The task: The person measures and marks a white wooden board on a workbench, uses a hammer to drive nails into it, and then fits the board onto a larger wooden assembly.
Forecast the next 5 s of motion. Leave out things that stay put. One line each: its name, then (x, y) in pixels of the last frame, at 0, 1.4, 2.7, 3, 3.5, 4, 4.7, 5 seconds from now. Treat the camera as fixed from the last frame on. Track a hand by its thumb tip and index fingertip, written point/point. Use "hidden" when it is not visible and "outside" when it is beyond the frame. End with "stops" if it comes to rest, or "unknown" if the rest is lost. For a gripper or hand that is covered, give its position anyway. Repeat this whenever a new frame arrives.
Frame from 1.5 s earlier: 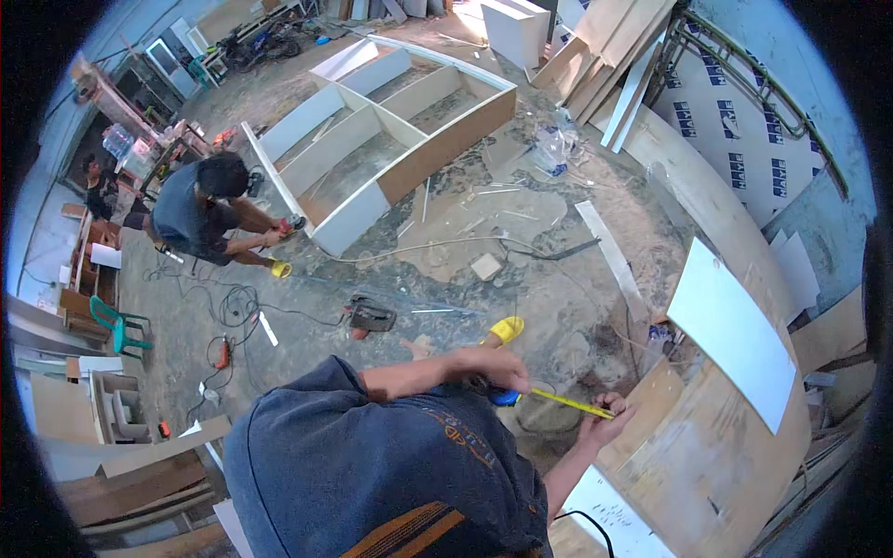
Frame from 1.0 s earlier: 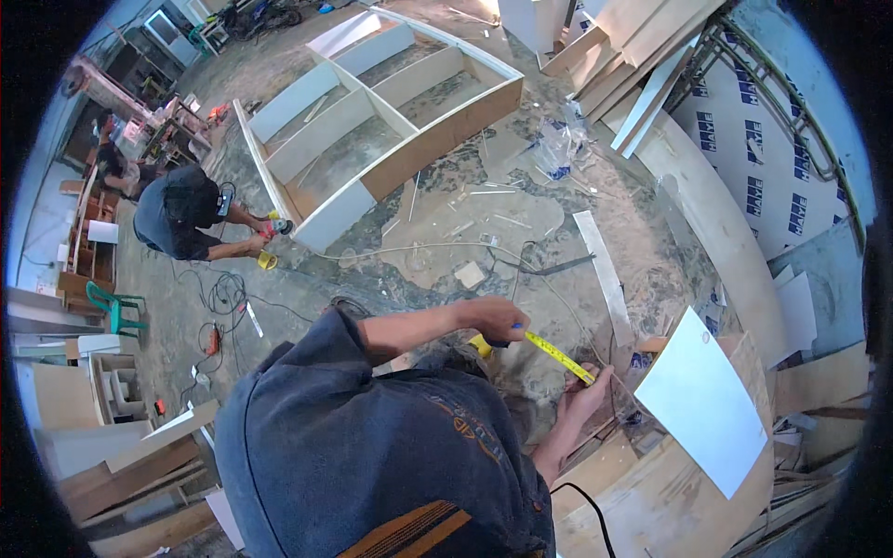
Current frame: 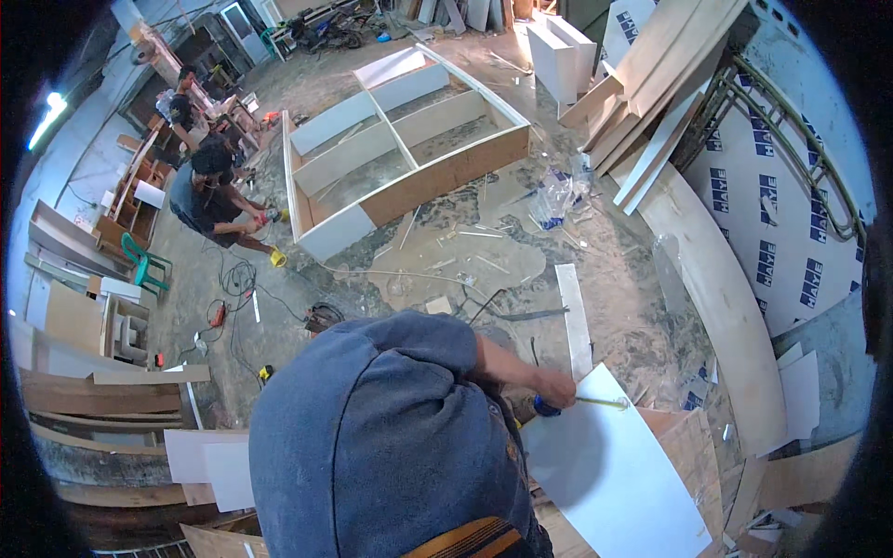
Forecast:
blue tape measure with yellow blade: (547, 405) (585, 443) (524, 324) (532, 331) (551, 334) (536, 328) (553, 336) (561, 346)
left hand: (568, 407)/(560, 399) (590, 444)/(588, 440) (547, 320)/(536, 322) (557, 327)/(546, 330) (572, 346)/(565, 354) (545, 340)/(537, 341) (568, 337)/(556, 342) (569, 351)/(564, 357)
right hand: (582, 449)/(574, 445) (612, 438)/(605, 437) (613, 413)/(609, 416) (616, 412)/(613, 413) (577, 333)/(574, 331) (559, 325)/(558, 321) (563, 342)/(563, 338) (574, 346)/(571, 342)

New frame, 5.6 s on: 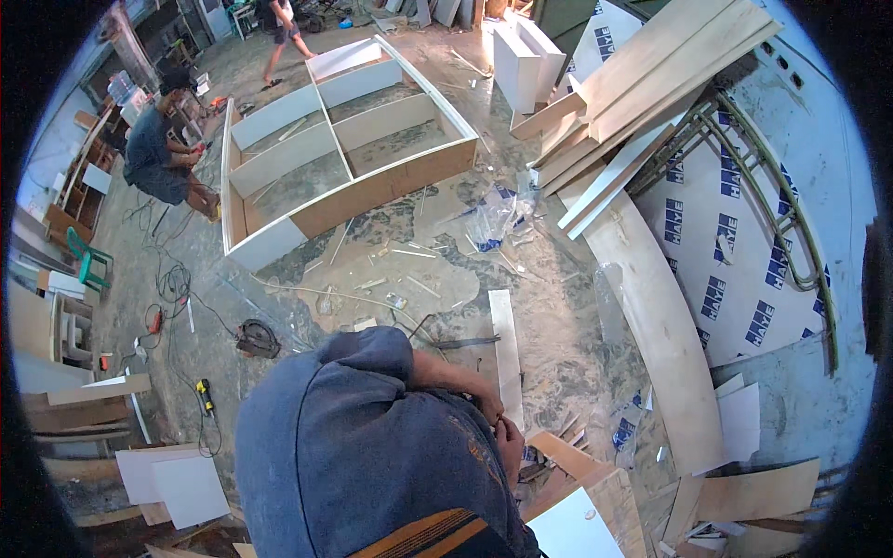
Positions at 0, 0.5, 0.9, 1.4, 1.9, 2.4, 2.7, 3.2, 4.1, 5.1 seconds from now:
blue tape measure with yellow blade: (491, 418) (481, 426) (463, 407) (473, 424) (482, 430) (480, 397) (492, 423) (472, 472) outside outside
left hand: (490, 426)/(486, 427) (483, 439)/(486, 428) (475, 427)/(473, 417) (480, 440)/(473, 432) (494, 442)/(482, 436) (496, 419)/(490, 411) (496, 432)/(494, 426) (467, 494)/(473, 489) outside outside
right hand: (500, 422)/(499, 416) (492, 433)/(487, 434) (515, 489)/(505, 484) (538, 496)/(526, 485) (501, 442)/(497, 440) (506, 539)/(501, 534) outside/(485, 557) outside (262, 551)/(260, 547) (317, 496)/(314, 485)

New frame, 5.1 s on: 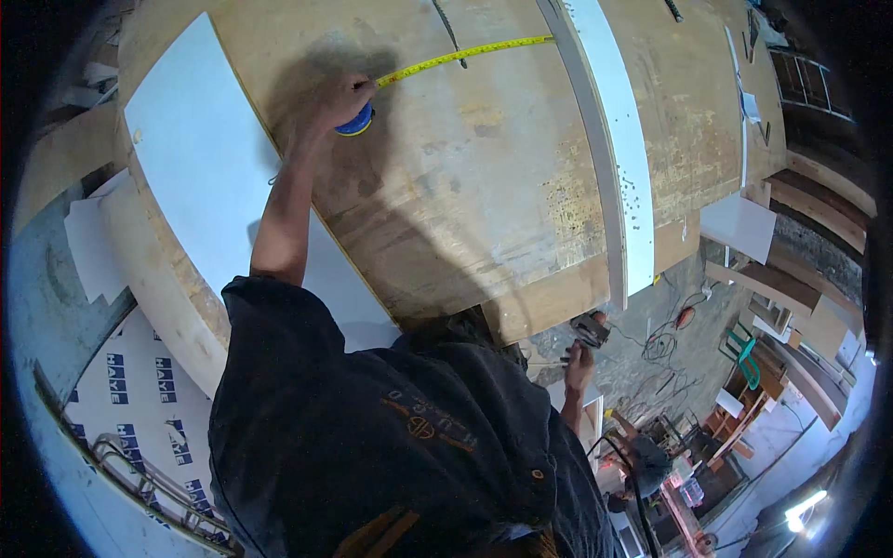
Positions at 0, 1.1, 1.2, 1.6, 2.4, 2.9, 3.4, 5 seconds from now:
blue tape measure with yellow blade: (354, 119) (362, 123) (361, 126) (344, 133) (318, 142) (402, 122) (388, 107) (388, 105)
long white guide board with wooden rail: (614, 119) (606, 95) (604, 97) (595, 96) (580, 103) stops
left hand: (373, 88)/(368, 95) (384, 78)/(375, 91) (382, 79)/(373, 93) (370, 90)/(355, 104) (348, 96)/(334, 112) (426, 80)/(414, 83) (417, 69)/(406, 77) (416, 72)/(405, 83)
right hand: (577, 344)/(575, 341) (599, 149)/(611, 145) (599, 150)/(609, 146) (588, 156)/(596, 150) (570, 161)/(577, 158) stops

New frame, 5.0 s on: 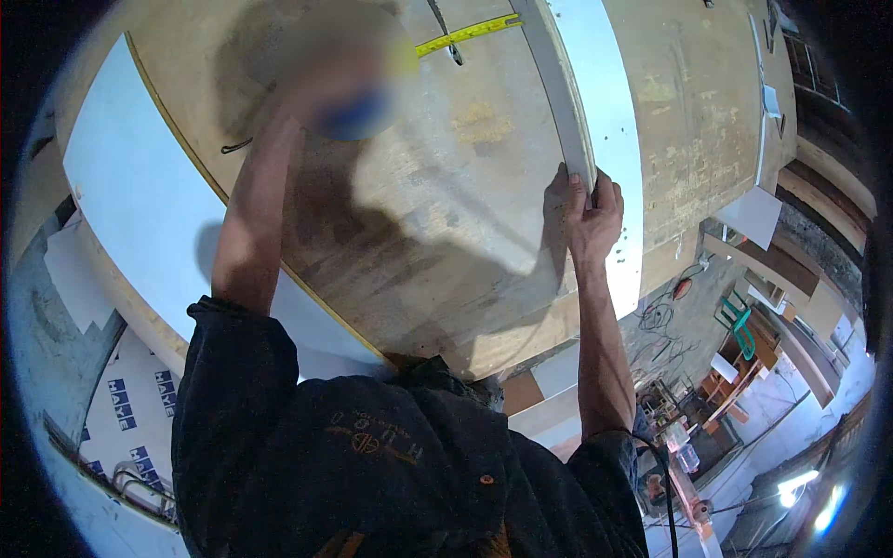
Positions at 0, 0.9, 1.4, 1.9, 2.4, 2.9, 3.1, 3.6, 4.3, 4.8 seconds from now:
blue tape measure with yellow blade: (352, 114) (344, 121) (344, 120) (344, 123) (345, 125) (343, 123) (342, 124) (337, 129) (323, 134) (370, 369)
long white guide board with wooden rail: (597, 112) (601, 125) (600, 131) (600, 129) (601, 133) (597, 136) (591, 135) (581, 120) (580, 98) (593, 125)
left hand: (385, 68)/(372, 82) (382, 72)/(377, 88) (384, 68)/(375, 86) (384, 69)/(377, 86) (385, 71)/(376, 89) (384, 70)/(373, 90) (381, 72)/(371, 93) (370, 77)/(364, 94) (347, 80)/(341, 95) (368, 337)/(371, 332)
right hand: (576, 178)/(590, 173) (573, 181)/(590, 174) (561, 186)/(590, 178) (569, 185)/(593, 180) (568, 186)/(592, 182) (569, 184)/(591, 181) (568, 188)/(591, 182) (569, 188)/(589, 179) (543, 184)/(565, 167) (537, 166)/(560, 140)

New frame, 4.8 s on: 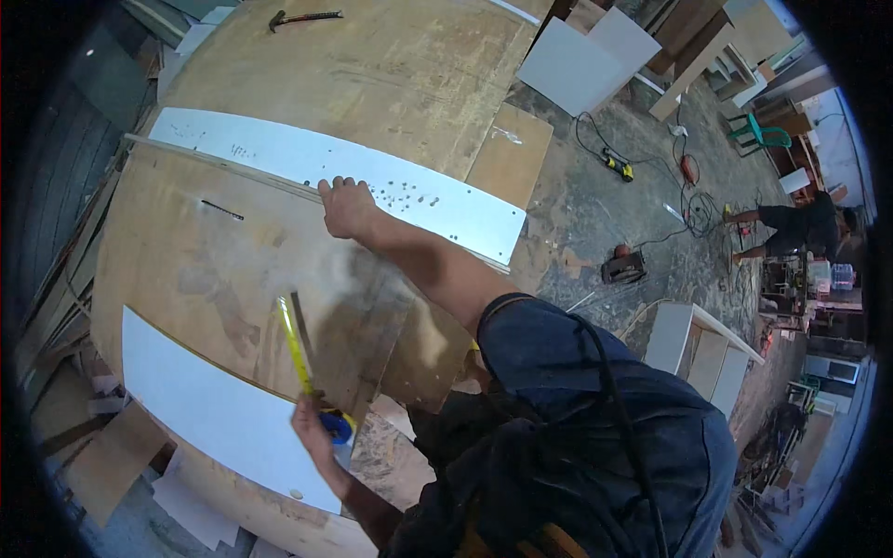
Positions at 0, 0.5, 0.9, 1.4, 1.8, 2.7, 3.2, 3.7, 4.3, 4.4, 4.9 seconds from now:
blue tape measure with yellow blade: (335, 425) (368, 394) (370, 415) (390, 348) (360, 314) (236, 328) (217, 288) (215, 285) (206, 275) stops
long white guide board with wooden rail: (328, 165) (301, 162) (288, 164) (297, 176) (299, 173) (285, 160) (295, 157) stops
left hand: (307, 396)/(319, 397) (347, 355)/(355, 358) (341, 391)/(355, 392) (356, 344)/(372, 351) (337, 308)/(345, 311) (237, 301)/(240, 302) (225, 258)/(228, 266) stops
right hand: (330, 217)/(330, 192) (329, 212)/(333, 190) (326, 218)/(329, 198) (333, 232)/(326, 216) (332, 226)/(334, 221) (296, 134)/(295, 129) (303, 131)/(309, 128) stops

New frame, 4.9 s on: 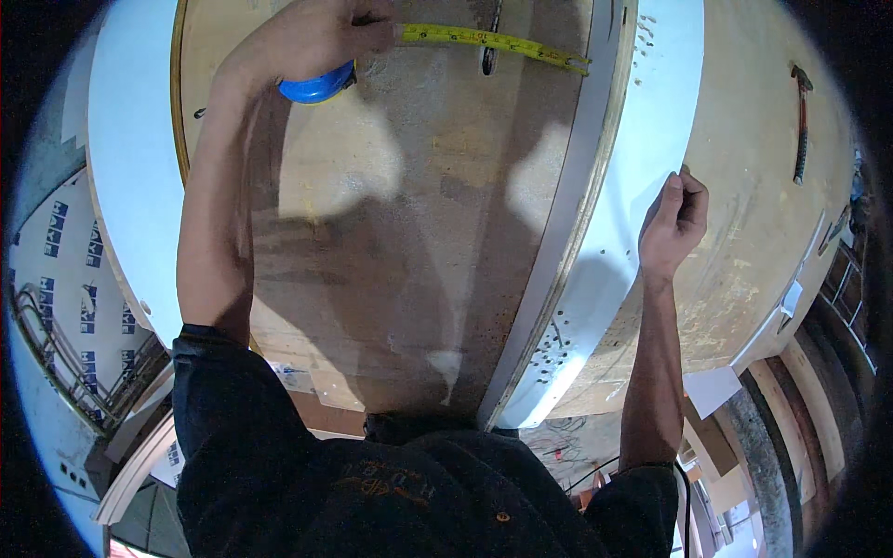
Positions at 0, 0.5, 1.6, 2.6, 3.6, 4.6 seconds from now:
blue tape measure with yellow blade: (317, 81) (313, 82) (373, 438) (353, 329) (359, 316) (359, 316)
long white guide board with wooden rail: (628, 170) (605, 175) (591, 177) (591, 177) (604, 199) (617, 181)
claw hammer with red and black handle: (802, 120) (802, 120) (802, 120) (802, 120) (792, 100) (729, 159)
left hand: (385, 34)/(372, 38) (371, 33)/(356, 40) (357, 413)/(346, 396) (370, 259)/(356, 237) (572, 216)/(537, 166) (614, 242)/(598, 172)
right hand: (674, 175)/(674, 174) (654, 165)/(654, 169) (670, 206)/(674, 191) (677, 360)/(677, 356) (783, 131)/(791, 134) (713, 228)/(718, 206)

